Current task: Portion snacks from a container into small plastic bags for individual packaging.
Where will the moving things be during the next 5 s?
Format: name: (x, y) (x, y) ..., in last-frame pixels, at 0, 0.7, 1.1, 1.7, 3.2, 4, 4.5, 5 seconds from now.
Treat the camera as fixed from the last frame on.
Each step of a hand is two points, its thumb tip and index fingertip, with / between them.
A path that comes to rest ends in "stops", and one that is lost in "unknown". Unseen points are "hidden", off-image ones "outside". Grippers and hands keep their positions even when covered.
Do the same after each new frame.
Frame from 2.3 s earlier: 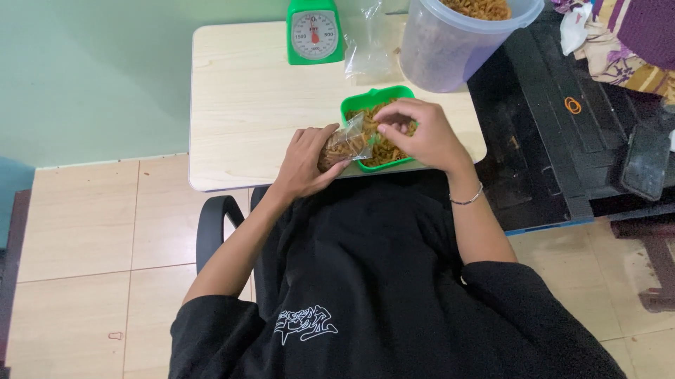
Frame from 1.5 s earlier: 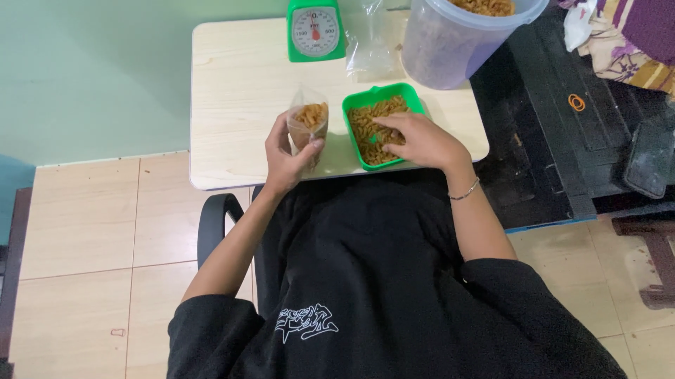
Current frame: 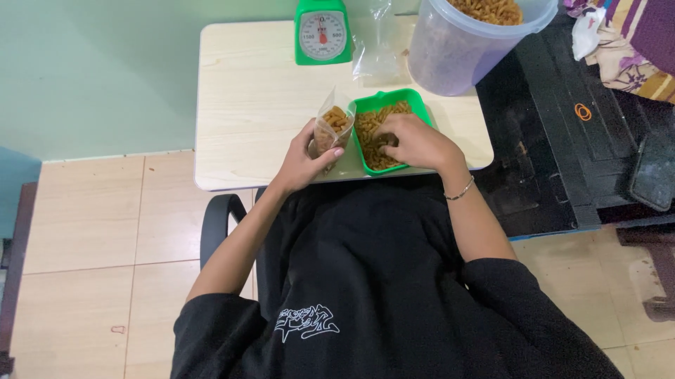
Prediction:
small clear plastic bag of snacks: (331, 130) (346, 138) (343, 137) (335, 130) (341, 136) (346, 135) stops
right hand: (382, 150)/(374, 138) (369, 111)/(366, 104) (364, 116)/(358, 109) (388, 147)/(380, 140) (372, 118)/(354, 106) (384, 140)/(374, 137) (382, 117)/(373, 109) (384, 150)/(380, 142)

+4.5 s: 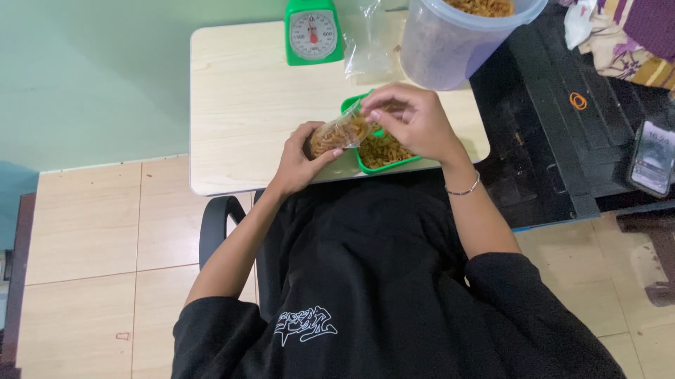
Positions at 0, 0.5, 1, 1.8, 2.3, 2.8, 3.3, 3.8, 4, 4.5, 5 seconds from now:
right hand: (373, 114)/(363, 107) (377, 148)/(373, 140) (385, 114)/(380, 105) (379, 155)/(377, 146) (382, 118)/(372, 109) (374, 123)/(362, 107) (378, 120)/(359, 106) (392, 142)/(380, 129) (390, 141)/(385, 138) (375, 122)/(367, 117) (386, 135)/(375, 127)

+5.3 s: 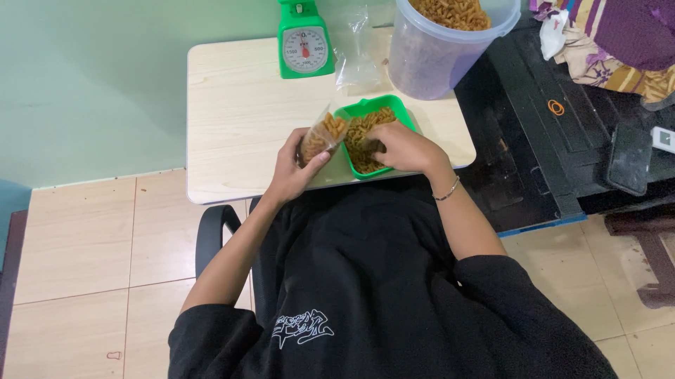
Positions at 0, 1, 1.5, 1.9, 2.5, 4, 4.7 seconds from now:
right hand: (375, 157)/(369, 151) (372, 132)/(361, 124) (574, 171)/(613, 176) (479, 139)/(486, 115) (386, 153)/(380, 149) (419, 118)/(418, 102) (600, 150)/(639, 146)

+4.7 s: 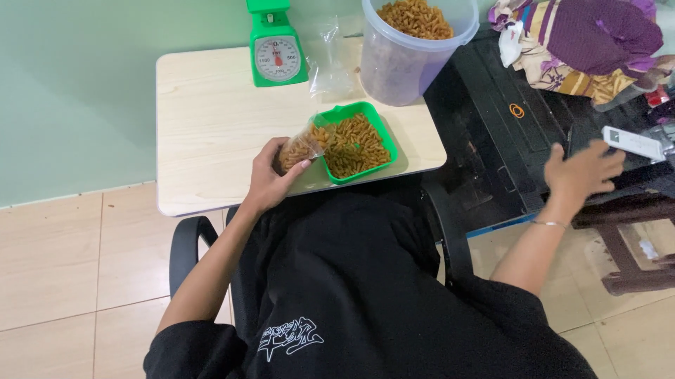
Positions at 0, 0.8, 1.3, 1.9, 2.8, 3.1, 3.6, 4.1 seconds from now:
left hand: (307, 161)/(296, 146) (305, 160)/(294, 144) (309, 162)/(296, 142) (311, 164)/(297, 142) (312, 167)/(299, 144) (311, 166)/(297, 143) (298, 156)/(284, 138) (296, 160)/(281, 141)
right hand: (559, 148)/(593, 144) (530, 118)/(550, 103) (354, 156)/(355, 150) (343, 136)/(336, 132) (343, 135)/(332, 128) (348, 130)/(337, 125) (354, 161)/(348, 155) (326, 128)/(324, 120)

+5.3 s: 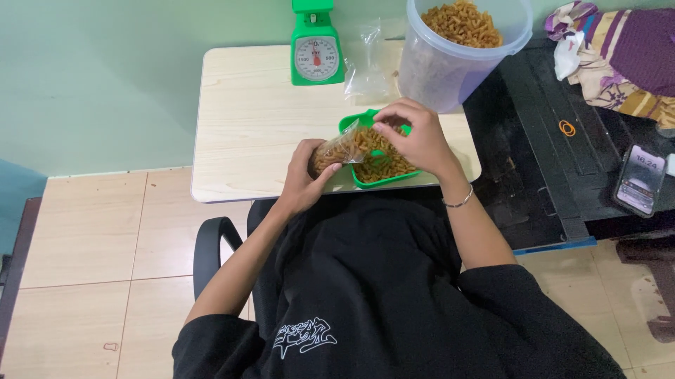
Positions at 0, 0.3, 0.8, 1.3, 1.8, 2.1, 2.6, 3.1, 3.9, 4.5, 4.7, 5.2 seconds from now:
small clear plastic bag of snacks: (340, 151) (339, 150) (341, 150) (339, 147) (322, 141) (335, 148) (338, 149) (347, 144) stops
left hand: (340, 165)/(328, 143) (339, 164)/(328, 143) (341, 164)/(329, 143) (340, 161)/(328, 140) (321, 152)/(308, 123) (345, 165)/(330, 130) (343, 166)/(332, 133) (344, 161)/(343, 129) (339, 153)/(340, 134) (340, 152)/(339, 141) (337, 152)/(339, 134) (341, 156)/(341, 145)
right hand: (374, 130)/(373, 121) (359, 138)/(355, 129) (365, 134)/(358, 127) (366, 133)/(357, 121) (369, 164)/(363, 150) (362, 163)/(357, 158) (378, 137)/(373, 133) (374, 137)/(365, 130) (377, 137)/(365, 130) (383, 145)/(376, 134) (387, 146)/(376, 135) (372, 152)/(366, 137)

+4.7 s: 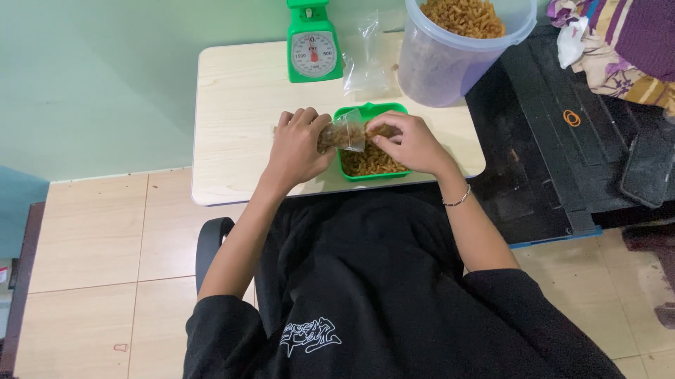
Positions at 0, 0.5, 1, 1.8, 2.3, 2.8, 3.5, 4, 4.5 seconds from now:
small clear plastic bag of snacks: (336, 134) (335, 137) (328, 140) (338, 141) (338, 144) (339, 144) (341, 143) (335, 142) (333, 148)
left hand: (327, 147)/(328, 129) (330, 151)/(329, 140) (323, 156)/(322, 128) (343, 153)/(334, 124) (343, 157)/(335, 127) (343, 155)/(335, 125) (343, 157)/(336, 127) (339, 157)/(331, 128) (336, 159)/(331, 131)
right hand: (376, 140)/(365, 129) (361, 147)/(354, 132) (371, 138)/(365, 131) (365, 133)/(354, 119) (456, 293)/(463, 332) unknown

